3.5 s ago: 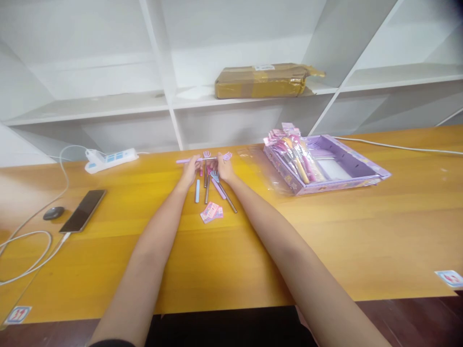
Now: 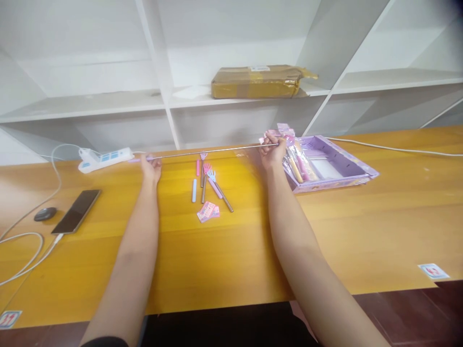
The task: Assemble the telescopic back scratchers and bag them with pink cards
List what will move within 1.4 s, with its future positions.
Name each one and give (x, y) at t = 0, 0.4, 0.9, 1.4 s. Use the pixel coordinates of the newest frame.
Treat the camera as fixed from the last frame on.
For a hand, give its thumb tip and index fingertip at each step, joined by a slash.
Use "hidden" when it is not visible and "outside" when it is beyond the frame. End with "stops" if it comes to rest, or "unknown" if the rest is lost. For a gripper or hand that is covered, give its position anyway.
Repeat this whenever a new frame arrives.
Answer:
purple telescopic back scratcher: (210, 151) (203, 154) (202, 160) (204, 160)
left hand: (146, 146)/(147, 158) (185, 144)/(184, 159) (198, 148)/(196, 166) (199, 148)/(197, 167)
right hand: (280, 134)/(267, 134) (232, 137)/(220, 150) (214, 146)/(203, 160) (216, 144)/(205, 160)

